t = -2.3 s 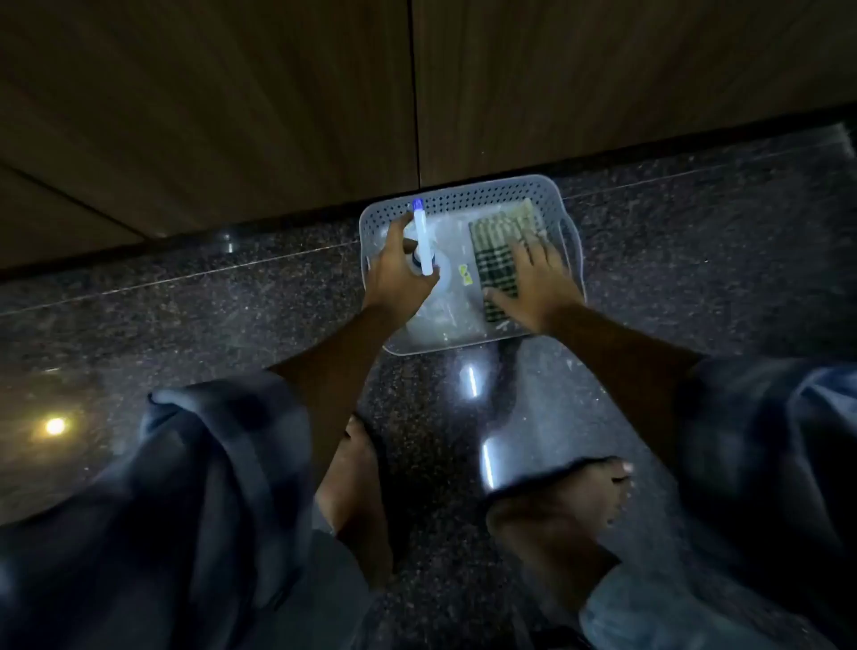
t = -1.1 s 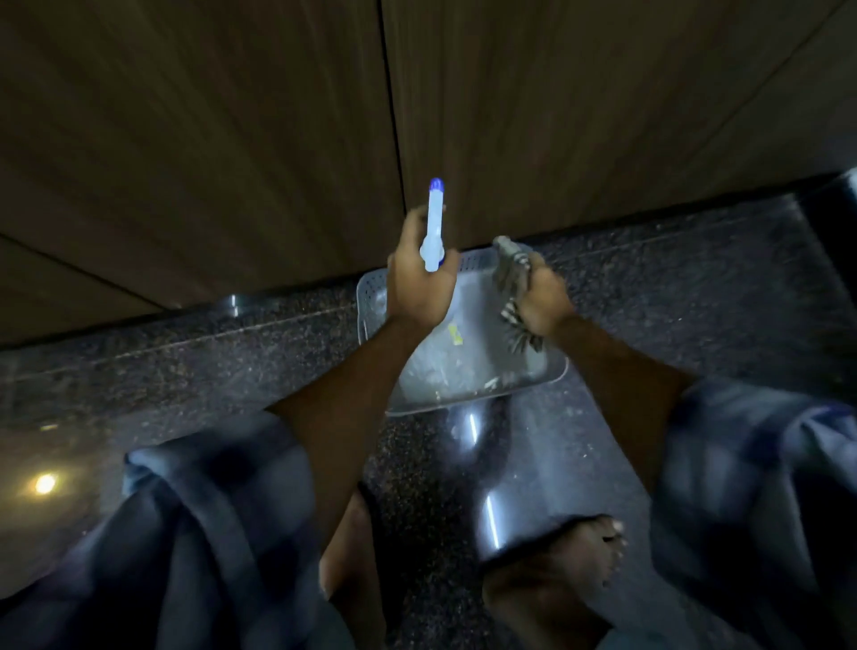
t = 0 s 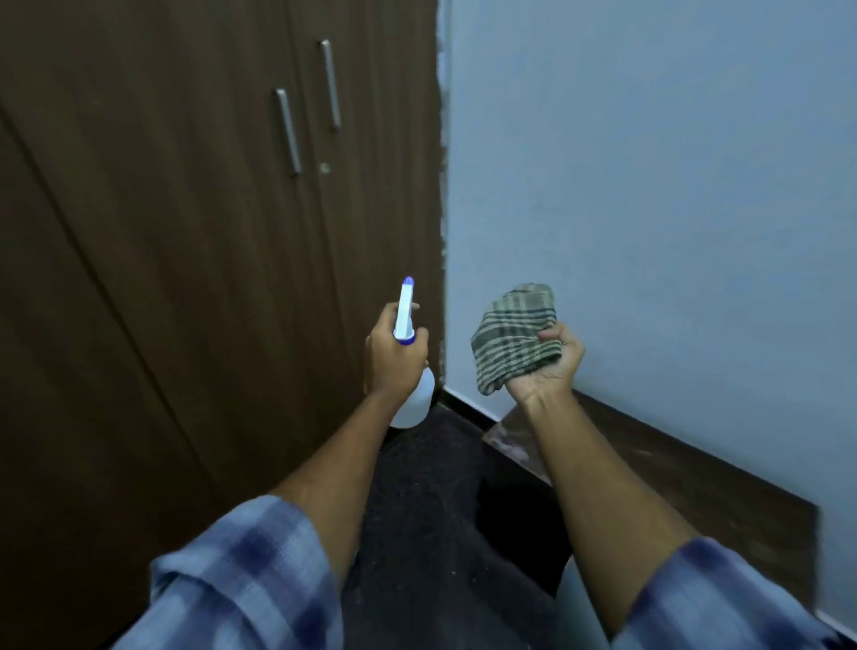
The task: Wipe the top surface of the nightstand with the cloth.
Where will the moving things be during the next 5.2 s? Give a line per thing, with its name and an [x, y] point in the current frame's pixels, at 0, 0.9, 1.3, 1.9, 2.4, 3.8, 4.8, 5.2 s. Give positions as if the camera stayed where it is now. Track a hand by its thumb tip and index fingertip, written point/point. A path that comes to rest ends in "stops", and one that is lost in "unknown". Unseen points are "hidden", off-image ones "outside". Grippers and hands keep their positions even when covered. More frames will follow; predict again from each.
white spray bottle with blue nozzle: [412, 371] [509, 428] [467, 459] [449, 476] [448, 471] [468, 421] [476, 413] [467, 440]
green checked cloth: [516, 338] [686, 439] [613, 442] [574, 443] [535, 428] [579, 408] [558, 385] [575, 439]
left hand: [417, 338]/[421, 317] [526, 393]/[533, 383] [488, 437]/[499, 428] [472, 456]/[478, 453] [469, 450]/[478, 443] [494, 411]/[496, 411] [498, 400]/[505, 400] [491, 426]/[498, 424]
right hand: [537, 332]/[523, 311] [709, 441]/[697, 409] [634, 445]/[620, 423] [578, 426]/[575, 423] [524, 442]/[529, 425] [559, 404]/[571, 401] [545, 384]/[556, 380] [561, 441]/[571, 430]

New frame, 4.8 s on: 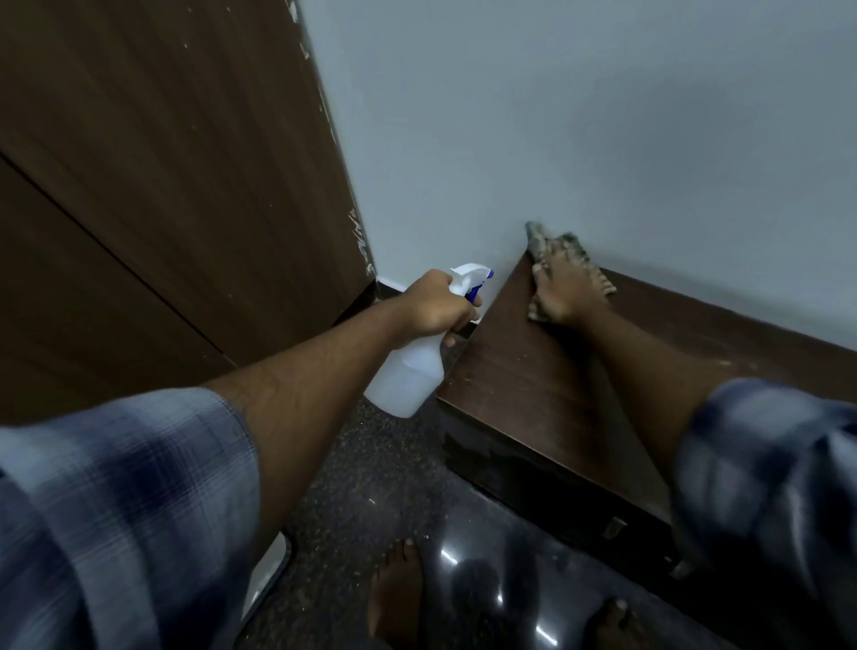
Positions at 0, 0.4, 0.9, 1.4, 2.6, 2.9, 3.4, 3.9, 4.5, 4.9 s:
white spray bottle with blue nozzle: [419, 352] [405, 425] [365, 496] [382, 489] [550, 515] [585, 415] [569, 390] [591, 387] [677, 406] [701, 412]
green checked cloth: [565, 265] [615, 374] [501, 396] [578, 354] [790, 430] [781, 426] [656, 376] [700, 362] [824, 385] outside
left hand: [459, 321]/[471, 316] [449, 391]/[464, 378] [415, 453]/[428, 438] [434, 447]/[448, 429] [612, 480]/[617, 464] [635, 375]/[636, 384] [615, 362]/[617, 363] [643, 363]/[650, 364] [736, 382]/[737, 387] [775, 391]/[777, 392]
right hand: [539, 265]/[554, 252] [584, 379]/[597, 349] [469, 420]/[456, 378] [534, 372]/[542, 340] [742, 432]/[758, 409] [773, 435]/[782, 402] [633, 377]/[625, 336] [687, 384]/[694, 352] [806, 391]/[822, 356] [855, 398]/outside

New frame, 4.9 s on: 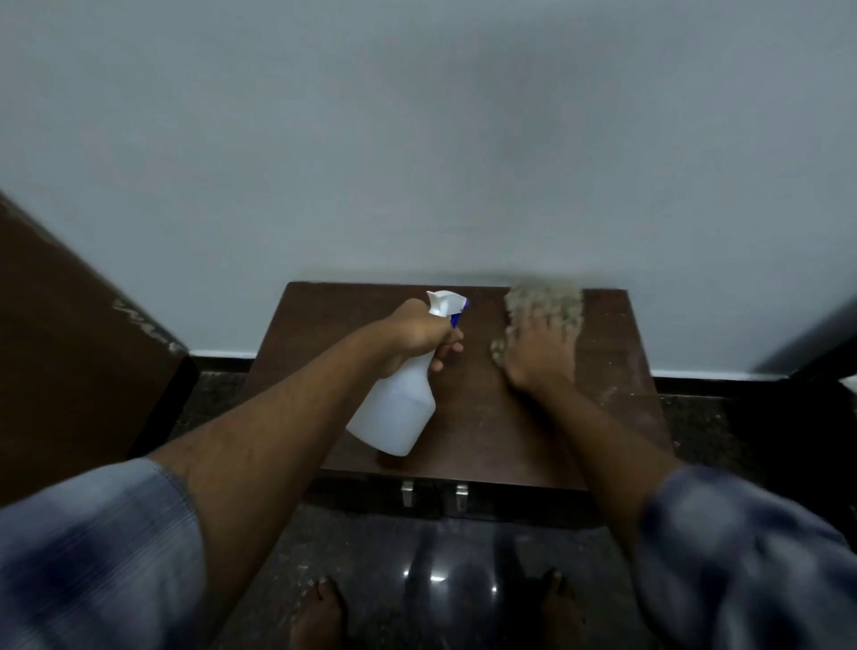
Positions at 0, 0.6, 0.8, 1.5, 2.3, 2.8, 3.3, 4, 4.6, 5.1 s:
white spray bottle with blue nozzle: [407, 383] [475, 372] [462, 377] [499, 515] [489, 570] [517, 462] [525, 380] [470, 424] [455, 564] [438, 607]
green checked cloth: [541, 316] [571, 326] [606, 304] [639, 450] [608, 394] [592, 393] [622, 352] [605, 337] [578, 411] [519, 431]
left hand: [441, 349]/[453, 346] [505, 340]/[513, 340] [499, 343]/[507, 341] [537, 472]/[546, 469] [521, 523]/[542, 498] [544, 424]/[559, 417] [552, 343]/[566, 342] [498, 388]/[511, 380] [482, 510]/[504, 480] [458, 530]/[456, 489]
right hand: [517, 326]/[540, 301] [536, 340]/[553, 307] [558, 319]/[585, 287] [603, 495]/[605, 444] [585, 407]/[581, 377] [569, 403]/[577, 368] [602, 355]/[621, 326] [571, 347]/[592, 320] [567, 432]/[556, 392] [489, 477]/[495, 431]

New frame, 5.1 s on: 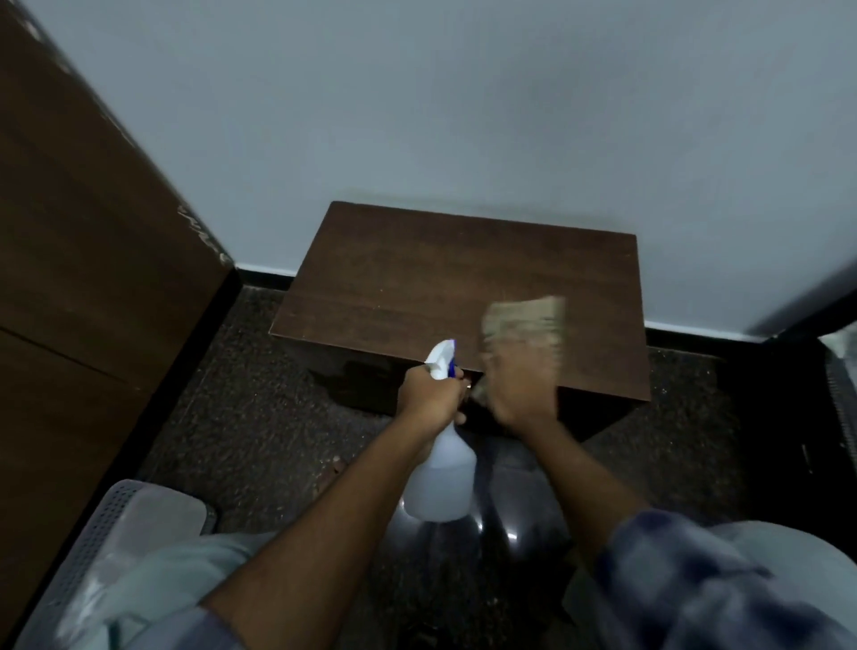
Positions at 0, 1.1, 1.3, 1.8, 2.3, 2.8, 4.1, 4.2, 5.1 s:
white spray bottle with blue nozzle: [442, 445] [362, 432] [347, 420] [302, 430] [288, 425] [286, 410] [266, 293] [264, 294] [310, 381]
green checked cloth: [522, 338] [514, 322] [405, 332] [331, 314] [325, 291] [363, 317] [357, 277] [373, 261] [394, 324]
left hand: [463, 392]/[465, 368] [363, 382]/[373, 369] [354, 370]/[359, 353] [307, 384]/[315, 370] [292, 382]/[302, 362] [291, 367]/[305, 345] [277, 269]/[295, 266] [276, 270]/[295, 269] [321, 348]/[342, 334]
right hand: [492, 371]/[502, 338] [484, 349]/[510, 321] [406, 347]/[403, 319] [320, 347]/[317, 317] [309, 297]/[311, 279] [388, 284]/[392, 273] [335, 293]/[339, 264] [353, 259]/[360, 240] [385, 350]/[373, 325]

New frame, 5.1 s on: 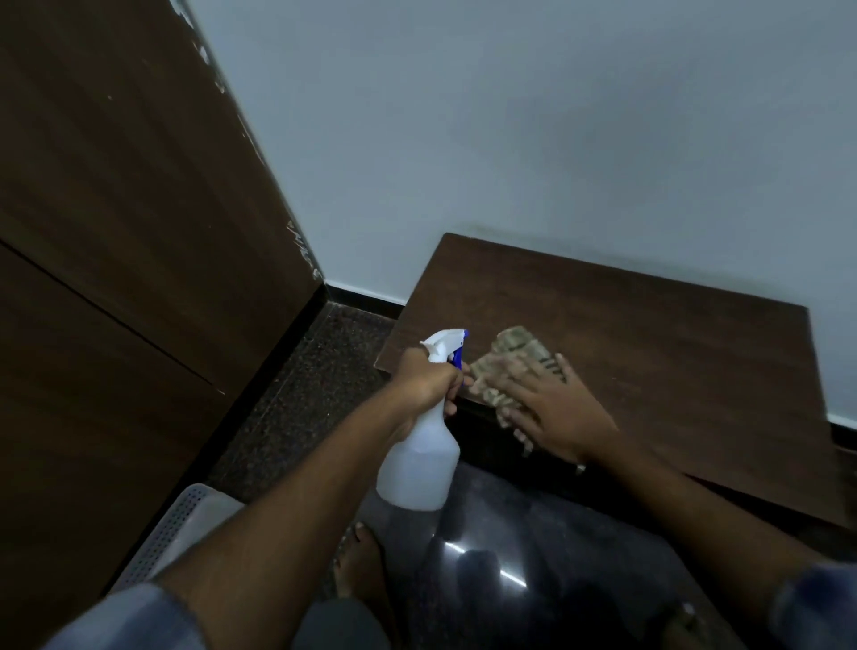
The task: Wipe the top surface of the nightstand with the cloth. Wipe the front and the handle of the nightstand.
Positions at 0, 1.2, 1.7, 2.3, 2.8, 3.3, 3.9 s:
white spray bottle with blue nozzle: [427, 432] [557, 532] [527, 571] [518, 599] [509, 557] [504, 562] [521, 563]
green checked cloth: [516, 375] [761, 433] [765, 445] [619, 546] [575, 451] [573, 465] [590, 472]
left hand: [445, 396]/[464, 382] [582, 494]/[602, 470] [551, 534]/[564, 515] [551, 555]/[564, 548] [538, 504]/[548, 480] [534, 513]/[541, 487] [544, 522]/[561, 503]
right hand: [505, 404]/[489, 372] [711, 442]/[741, 415] [733, 452]/[735, 423] [644, 541]/[623, 521] [592, 467]/[580, 446] [601, 462]/[587, 454] [608, 464]/[603, 455]

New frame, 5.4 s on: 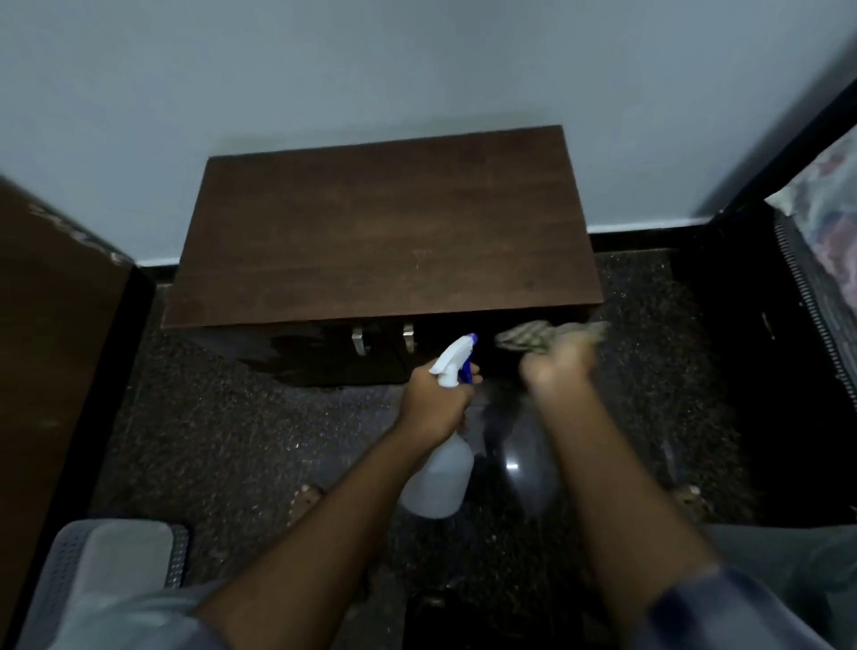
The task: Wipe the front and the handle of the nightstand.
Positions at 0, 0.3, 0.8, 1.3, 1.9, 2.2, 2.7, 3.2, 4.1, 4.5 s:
white spray bottle with blue nozzle: [443, 444] [486, 436] [456, 440] [457, 447] [456, 434] [455, 440] [447, 443] [431, 446] [415, 457] [400, 449]
green checked cloth: [549, 335] [575, 402] [521, 344] [576, 371] [498, 367] [506, 370] [504, 365] [480, 326] [459, 371] [452, 372]
left hand: [465, 398]/[475, 367] [506, 394]/[515, 385] [471, 400]/[474, 359] [469, 406]/[474, 370] [466, 400]/[471, 363] [462, 408]/[467, 370] [455, 409]/[458, 378] [437, 407]/[432, 373] [415, 417]/[409, 385] [407, 412]/[407, 393]
right hand: [573, 326]/[557, 316] [593, 401]/[572, 381] [543, 338]/[516, 328] [584, 370]/[571, 353] [529, 347]/[501, 341] [552, 350]/[517, 340] [559, 352]/[520, 338] [547, 312]/[492, 297] [504, 352]/[472, 352] [501, 351]/[471, 359]

